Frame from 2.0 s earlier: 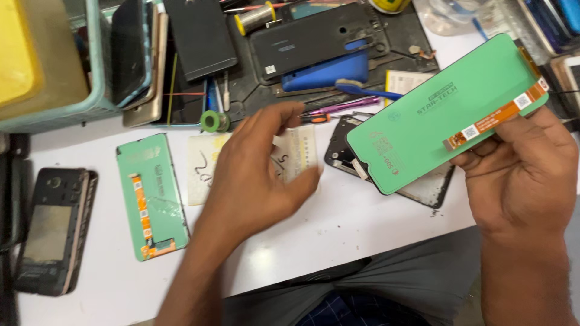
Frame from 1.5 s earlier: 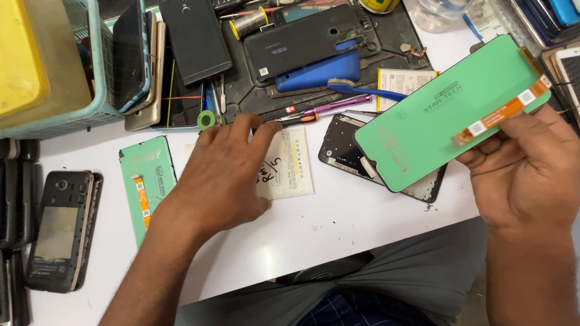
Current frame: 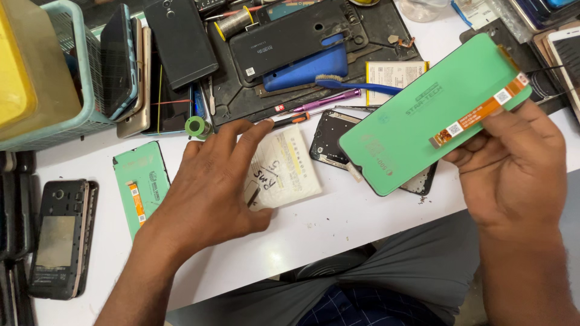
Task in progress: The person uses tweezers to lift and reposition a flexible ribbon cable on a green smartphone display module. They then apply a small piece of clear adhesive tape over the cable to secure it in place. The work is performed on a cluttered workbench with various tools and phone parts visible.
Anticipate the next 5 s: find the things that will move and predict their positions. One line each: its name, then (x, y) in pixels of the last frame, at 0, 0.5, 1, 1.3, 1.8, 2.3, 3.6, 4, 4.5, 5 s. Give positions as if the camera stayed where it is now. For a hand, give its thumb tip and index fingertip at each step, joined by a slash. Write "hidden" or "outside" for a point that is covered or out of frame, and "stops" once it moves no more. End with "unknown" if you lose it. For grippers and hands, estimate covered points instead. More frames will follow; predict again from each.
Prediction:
green display module with orange ribbon cable: (433, 113) (430, 115) (336, 149) (308, 161) (307, 165) (305, 161) (327, 154) (329, 158) (323, 161) (319, 163)
white printed LCD packet: (267, 174) (325, 154) (312, 161) stops
curved metal tweezers: hidden hidden hidden hidden hidden hidden (452, 83) (508, 102) (462, 131) (438, 134)
left hand: (264, 222)/(267, 121) (341, 199)/(321, 98) (290, 177)/(292, 165) (262, 186)/(264, 172) (262, 180)/(266, 165) (266, 169)/(264, 154) (337, 149)/(350, 110) (383, 139)/(386, 115) (379, 128)/(373, 123) (374, 129)/(371, 128)
right hand: (498, 107)/(475, 99) (492, 109)/(472, 90) (383, 143)/(371, 133) (369, 163)/(358, 153) (386, 189)/(371, 165) (414, 145)/(413, 129) (463, 85)/(457, 84) (498, 107)/(471, 107) (471, 128)/(454, 128) (440, 130)/(435, 128)

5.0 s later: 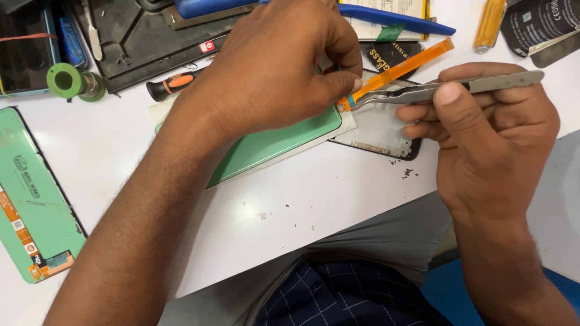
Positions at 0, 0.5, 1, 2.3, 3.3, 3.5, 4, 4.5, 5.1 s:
green display module with orange ribbon cable: (263, 143) (263, 142) (267, 145) (273, 134) (273, 134) (273, 134) (273, 134) (273, 134) (266, 143)
curved metal tweezers: (449, 90) (445, 92) (470, 88) outside outside outside outside outside (565, 138)
left hand: (348, 83)/(344, 81) (349, 87)/(342, 86) (344, 93)/(349, 73) outside outside/(579, 126) outside outside/(559, 122) (514, 126)/(529, 93) (325, 118)/(359, 45)
right hand: (454, 85)/(444, 81) (448, 88)/(441, 81) (488, 84)/(464, 87) outside outside outside outside outside outside/(556, 133)

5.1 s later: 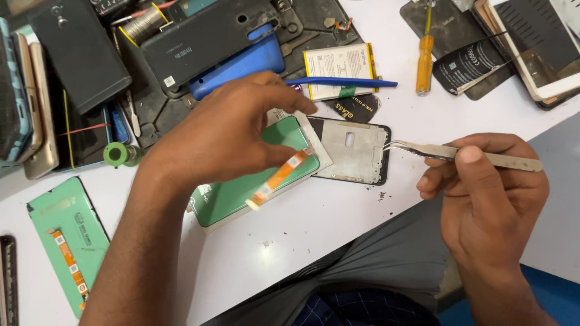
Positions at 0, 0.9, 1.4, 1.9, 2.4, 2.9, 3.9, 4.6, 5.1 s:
curved metal tweezers: (462, 155) (388, 164) (374, 174) (374, 174) (376, 171) (375, 168) (377, 156) (376, 164) (367, 173)
left hand: (293, 160)/(307, 111) (314, 136)/(332, 116) (310, 136)/(330, 120) (309, 134)/(330, 117) (310, 135)/(331, 114) (310, 137)/(331, 115) (312, 137)/(332, 114) (310, 135)/(333, 116) (309, 130)/(332, 114)
right hand: (470, 149)/(458, 152) (392, 160)/(392, 155) (370, 171)/(378, 163) (369, 171)/(376, 161) (372, 169)/(376, 164) (371, 168)/(373, 163) (375, 152)/(379, 147) (374, 160)/(380, 156) (360, 166)/(370, 158)

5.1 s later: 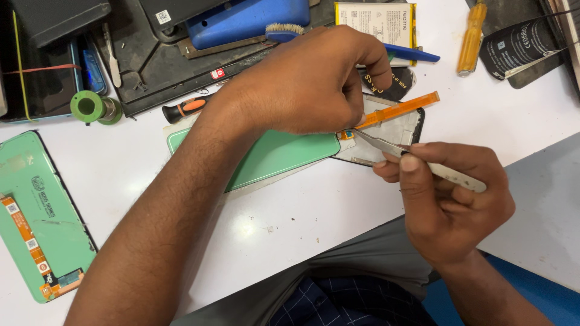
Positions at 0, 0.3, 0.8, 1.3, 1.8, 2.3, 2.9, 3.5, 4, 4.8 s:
green display module with orange ribbon cable: (266, 149) (267, 148) (267, 149) (268, 149) (269, 149) (216, 146) (237, 152) stops
curved metal tweezers: (420, 162) (421, 158) (430, 145) (427, 147) (425, 160) (431, 140) (435, 136) (439, 146) (440, 152) (453, 149)
left hand: (345, 102)/(376, 84) (343, 106)/(375, 84) (344, 114)/(373, 87) (343, 109)/(376, 88) (342, 107)/(374, 86) (333, 112)/(338, 87) (361, 144)/(348, 106) stops
right hand: (411, 153)/(425, 144) (418, 154)/(428, 144) (433, 138)/(436, 136) (428, 142)/(431, 140) (421, 149)/(433, 141) (434, 134)/(435, 134) (444, 129)/(439, 126) (446, 139)/(439, 143) (445, 143)/(439, 146) (465, 136)/(458, 140)

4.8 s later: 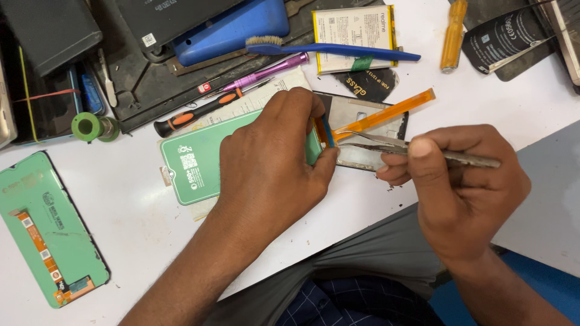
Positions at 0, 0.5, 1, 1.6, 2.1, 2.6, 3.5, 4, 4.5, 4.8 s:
green display module with orange ribbon cable: (214, 160) (214, 162) (213, 162) (207, 163) (207, 162) (202, 167) (181, 174) (217, 165) (230, 163) (217, 170)
curved metal tweezers: (417, 150) (410, 166) (403, 151) (405, 144) (411, 139) (420, 121) hidden hidden (338, 120) (338, 120)
left hand: (333, 153)/(317, 117) (334, 153)/(316, 116) (332, 153)/(315, 118) (329, 149)/(309, 124) (318, 144)/(309, 143) (310, 142)/(300, 139) (283, 127)/(275, 122) (250, 114)/(242, 119) (188, 87)/(185, 98) (148, 127)/(148, 104)
right hand: (425, 138)/(423, 141) (404, 156)/(411, 149) (400, 143)/(408, 132) (403, 135)/(412, 129) (417, 132)/(418, 135) (426, 116)/(427, 115) (338, 175)/(349, 154) (335, 175)/(327, 75) (292, 180)/(246, 97) (282, 184)/(238, 101)

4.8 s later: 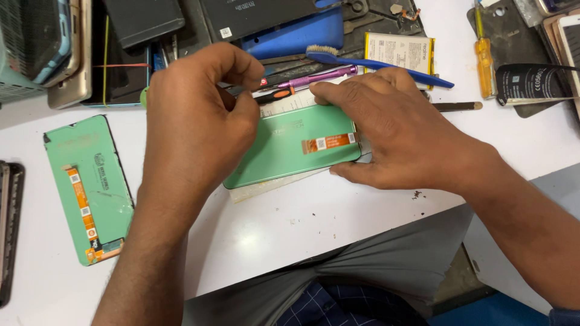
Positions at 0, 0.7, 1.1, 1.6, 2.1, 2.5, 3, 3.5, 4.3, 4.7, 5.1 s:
green display module with orange ribbon cable: (283, 148) (302, 106) (317, 74) (309, 57) (250, 83) (233, 97) (247, 101) (244, 103) (249, 104) stops
left hand: (246, 97)/(254, 77) (123, 36)/(102, 14) (166, 45)/(152, 7) (251, 72)/(247, 38) (234, 41)/(285, 40) (185, 41)/(274, 41) (195, 58)/(290, 52) (195, 62)/(288, 49) (209, 68)/(293, 61) (213, 70)/(293, 62) (217, 72)/(294, 63)
right hand: (335, 170)/(317, 89) (347, 166)/(371, 64) (355, 145)/(405, 54) (343, 140)/(401, 57) (270, 167)/(326, 82) (324, 198)/(333, 114) (315, 190)/(300, 161) (312, 185)/(301, 158) (317, 183)/(306, 165) stops

